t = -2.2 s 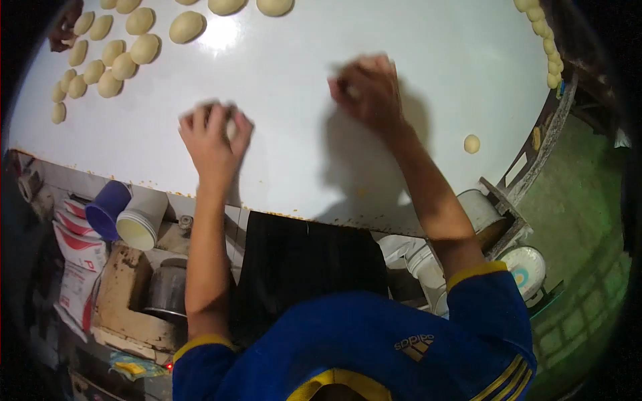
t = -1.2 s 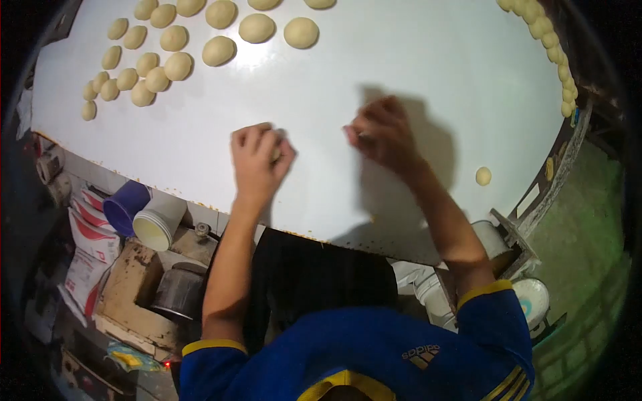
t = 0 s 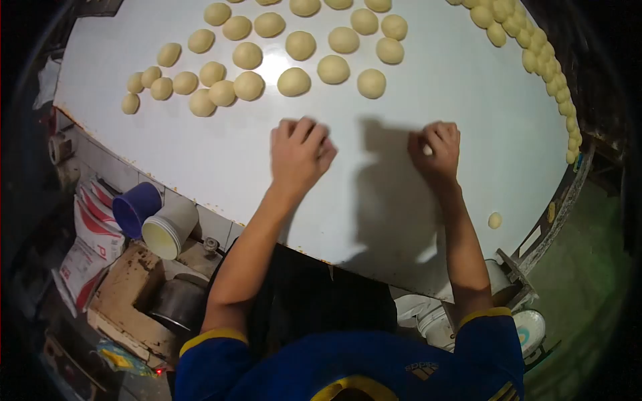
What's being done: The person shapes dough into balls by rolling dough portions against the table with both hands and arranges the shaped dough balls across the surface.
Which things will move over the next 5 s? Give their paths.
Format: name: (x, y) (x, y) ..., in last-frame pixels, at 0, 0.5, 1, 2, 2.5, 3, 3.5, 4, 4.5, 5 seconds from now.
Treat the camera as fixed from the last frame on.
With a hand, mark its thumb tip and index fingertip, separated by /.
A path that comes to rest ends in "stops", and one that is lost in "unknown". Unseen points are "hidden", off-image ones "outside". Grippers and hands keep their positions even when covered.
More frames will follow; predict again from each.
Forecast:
pale dough ball: (307, 148) (322, 161) (178, 30) (189, 20) (189, 20) hidden hidden hidden hidden hidden
pale dough ball: (429, 148) (417, 153) (190, 23) stops
pale dough ball: hidden hidden hidden (477, 6) (488, 81) (342, 173) (324, 196) (284, 185) (305, 155) (317, 189)
pale dough ball: hidden hidden hidden (500, 33) (499, 103) (414, 158) (399, 184) (422, 163) (398, 141) (390, 178)
left hand: (325, 142)/(325, 135) (315, 174)/(323, 143) (172, 36)/(172, 13) (475, 25)/(499, 15) (475, 93)/(497, 77) (362, 185)/(358, 160) (335, 192)/(330, 178) (295, 176)/(284, 166) (322, 147)/(312, 140) (338, 184)/(328, 176)
right hand: (411, 136)/(421, 140) (413, 167)/(410, 140) (187, 29)/(182, 15) (486, 32)/(507, 27) (488, 113)/(503, 95) (389, 181)/(397, 156) (386, 175)/(395, 173) (403, 161)/(410, 158) (382, 133)/(390, 132) (367, 166)/(376, 165)

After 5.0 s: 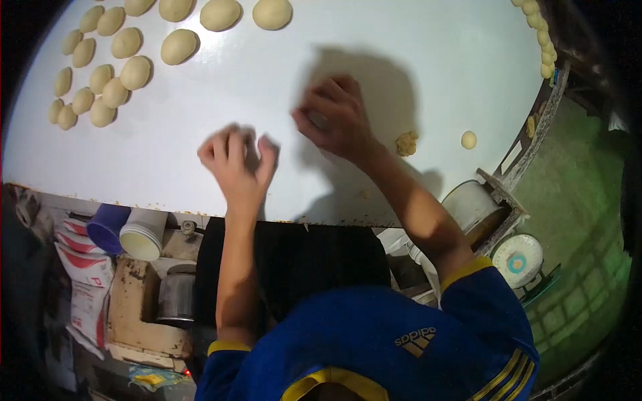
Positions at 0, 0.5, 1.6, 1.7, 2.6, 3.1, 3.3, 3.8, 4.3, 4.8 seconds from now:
pale dough ball: (241, 153) (211, 157) (208, 147) (196, 110) (231, 140) (202, 143) (224, 109) (113, 112) (57, 50) (57, 50)
pale dough ball: (325, 115) (361, 94) (373, 85) (354, 54) (338, 102) (377, 79) (339, 73) (251, 19) (70, 35) (70, 35)
left hand: (263, 139)/(248, 134) (223, 145)/(208, 142) (218, 134)/(210, 126) (212, 94)/(200, 88) (248, 128)/(240, 121) (206, 133)/(196, 124) (243, 99)/(230, 85) (114, 135)/(105, 91) unknown
right hand: (293, 108)/(304, 104) (336, 88)/(349, 87) (344, 80)/(359, 80) (320, 53)/(335, 52) (308, 92)/(324, 93) (347, 70)/(356, 67) (310, 66)/(317, 56) (255, 33)/(223, 7) unknown

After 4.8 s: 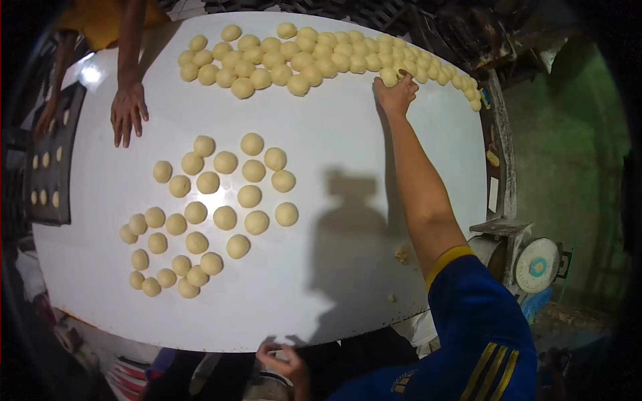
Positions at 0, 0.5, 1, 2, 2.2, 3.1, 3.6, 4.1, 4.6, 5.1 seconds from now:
pale dough ball: (261, 78) (261, 78) (296, 85) (278, 305) (297, 324) (274, 314) (293, 304) (291, 320) (273, 306) (286, 309)
pale dough ball: (389, 76) (401, 90) (378, 184) (332, 261) (352, 274) (340, 249) (333, 273) (352, 268) (337, 244) (346, 261)
left hand: (283, 348)/(269, 343) (320, 241)/(295, 221) (312, 95)/(306, 80) (290, 295)/(279, 293) (303, 319)/(293, 319) (278, 302)/(270, 304) (303, 290)/(293, 290) (297, 314)/(288, 313) (275, 295)/(269, 296) (297, 298)/(286, 293)
right hand: (377, 79)/(404, 71) (396, 91)/(405, 86) (371, 196)/(380, 172) (322, 267)/(324, 261) (343, 281)/(345, 276) (328, 257)/(336, 254) (313, 278)/(323, 276) (338, 273)/(346, 271) (320, 248)/(329, 245) (328, 271)/(328, 257)

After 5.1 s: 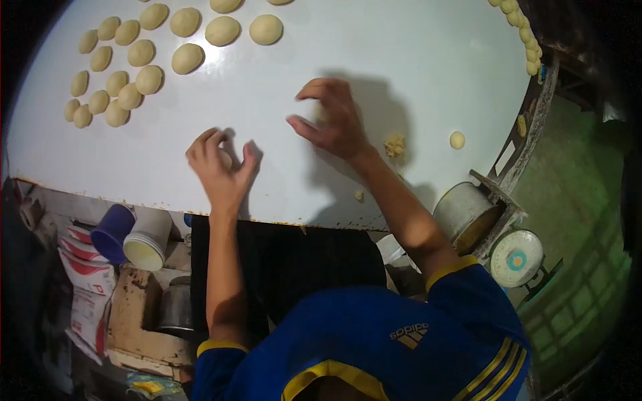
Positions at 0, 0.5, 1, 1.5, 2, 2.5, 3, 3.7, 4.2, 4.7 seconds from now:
pale dough ball: (223, 159) (217, 164) (218, 165) (207, 166) (232, 157) (214, 177) (211, 143) (195, 138) (208, 133) (108, 56)
pale dough ball: (323, 114) (341, 128) (352, 195) (328, 102) (308, 124) (348, 118) (318, 96) (333, 82) (334, 90) (194, 16)
left hand: (241, 147)/(228, 135) (237, 176)/(213, 149) (240, 163)/(218, 139) (212, 153)/(205, 150) (241, 145)/(233, 141) (219, 165)/(213, 162) (224, 131)/(215, 129) (204, 125)/(193, 121) (219, 120)/(205, 109) (97, 73)/(92, 45)
right hand: (294, 120)/(300, 98) (340, 143)/(334, 121) (349, 207)/(343, 191) (309, 105)/(316, 101) (287, 121)/(297, 120) (316, 118)/(329, 116) (291, 96)/(305, 97) (305, 85)/(315, 85) (311, 84)/(315, 81) (189, 19)/outside

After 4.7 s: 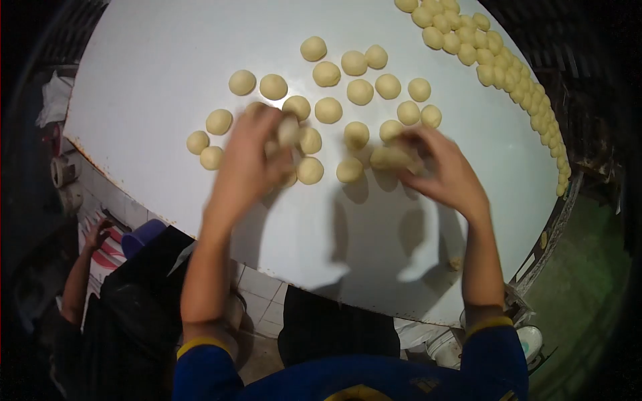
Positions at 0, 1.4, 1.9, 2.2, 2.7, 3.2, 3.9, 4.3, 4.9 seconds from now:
pale dough ball: (287, 131) (274, 53) stops
pale dough ball: (391, 157) (305, 83) stops
pale dough ball: hidden (356, 251) (333, 259) (342, 270) (343, 247) (360, 267) (358, 253) (356, 252) (338, 240)
pale dough ball: hidden (436, 239) (425, 242) (424, 259) (421, 230) (411, 257) (413, 243) (413, 243) (429, 224)
left hand: (286, 150)/(288, 116) (361, 265)/(358, 248) (342, 250)/(336, 246) (349, 266)/(346, 259) (357, 238)/(351, 234) (374, 260)/(372, 256) (372, 247)/(369, 240) (366, 248)/(363, 243) (350, 234)/(348, 231)
right hand: (401, 172)/(403, 141) (435, 250)/(442, 232) (414, 245)/(419, 243) (411, 258)/(417, 255) (409, 234)/(417, 232) (399, 254)/(407, 255) (404, 240)/(411, 241) (406, 239)/(413, 242) (419, 220)/(427, 222)

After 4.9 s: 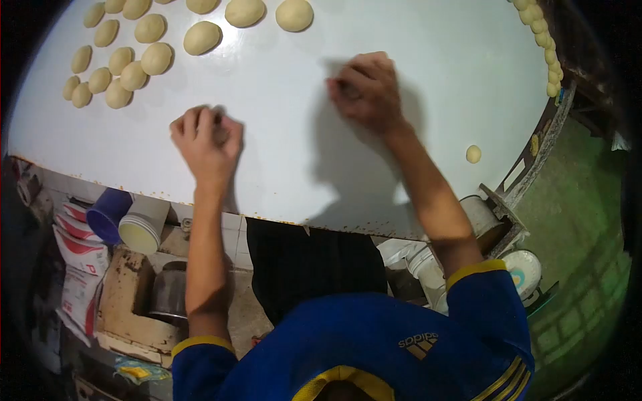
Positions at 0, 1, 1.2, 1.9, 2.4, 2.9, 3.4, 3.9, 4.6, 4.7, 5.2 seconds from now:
pale dough ball: (216, 133) (202, 138) (193, 142) (147, 95) stops
pale dough ball: (352, 89) (360, 105) (358, 97) (178, 76) stops
pale dough ball: hidden hidden hidden hidden outside (290, 120) (254, 178) (244, 177) (254, 187) (234, 183) (234, 147)
pale dough ball: hidden hidden hidden hidden hidden hidden (322, 118) (318, 123) (319, 153) (342, 137) (318, 103)
left hand: (229, 120)/(221, 117) (221, 139)/(211, 116) (192, 156)/(178, 125) (160, 128)/(139, 106) outside (308, 117)/(296, 96) (275, 205)/(271, 162) (253, 189)/(229, 160) (279, 175)/(266, 164) (247, 178)/(232, 169) (247, 130)/(232, 121)
right hand: (331, 83)/(344, 84) (344, 107)/(342, 88) (363, 113)/(347, 80) outside outside unknown

